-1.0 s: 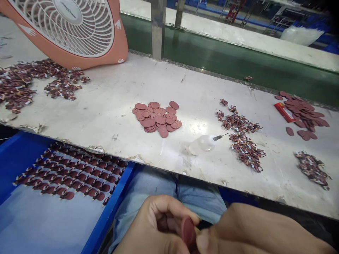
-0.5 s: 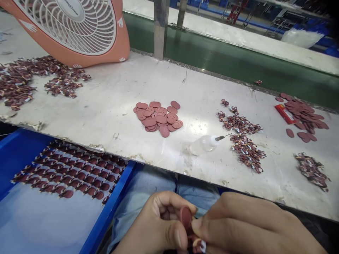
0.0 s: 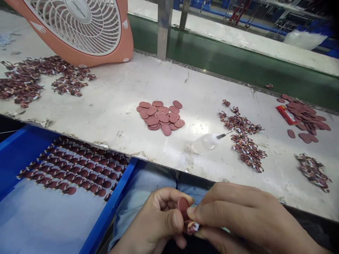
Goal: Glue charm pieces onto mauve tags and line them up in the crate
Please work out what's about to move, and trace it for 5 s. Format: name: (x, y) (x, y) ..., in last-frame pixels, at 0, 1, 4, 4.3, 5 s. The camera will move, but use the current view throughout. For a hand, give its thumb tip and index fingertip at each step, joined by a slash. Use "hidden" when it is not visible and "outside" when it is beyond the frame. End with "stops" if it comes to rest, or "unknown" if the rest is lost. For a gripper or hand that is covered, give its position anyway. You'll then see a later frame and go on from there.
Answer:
mauve oval tag: (183, 209) (179, 213) (72, 197) (76, 195) (76, 195)
small maroon and white charm: (192, 226) (186, 225) (64, 195) (70, 194) (70, 194)
clear glue bottle: (206, 144) (206, 144) (206, 144) (206, 144) (215, 155)
left hand: (183, 216)/(187, 206) (173, 209)/(185, 208) (68, 193)/(65, 193) (113, 156)/(111, 146) (153, 125)/(156, 121)
right hand: (202, 226)/(189, 225) (193, 250)/(183, 213) unknown

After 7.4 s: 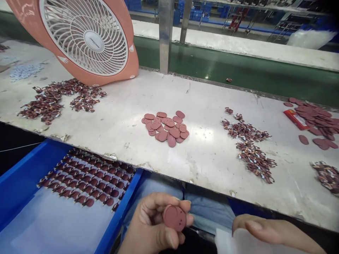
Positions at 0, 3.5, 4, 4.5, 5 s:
mauve oval tag: (174, 218) hidden hidden hidden (197, 231)
small maroon and white charm: hidden hidden (292, 177) (230, 228) (208, 232)

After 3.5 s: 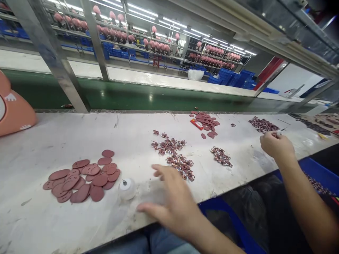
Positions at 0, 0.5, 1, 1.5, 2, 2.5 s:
small maroon and white charm: hidden (201, 173) outside outside outside outside
right hand: (144, 204)/(154, 169) (199, 174)/(198, 170) outside outside outside outside

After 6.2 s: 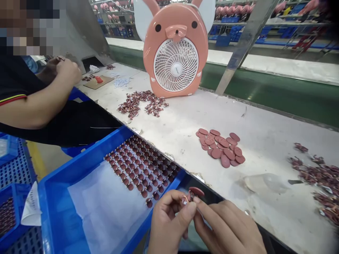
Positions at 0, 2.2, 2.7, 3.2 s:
clear glue bottle: (265, 184) (265, 184) (233, 201) (215, 211)
red lighter: hidden outside outside (260, 241)
right hand: (199, 212)/(197, 207) outside unknown

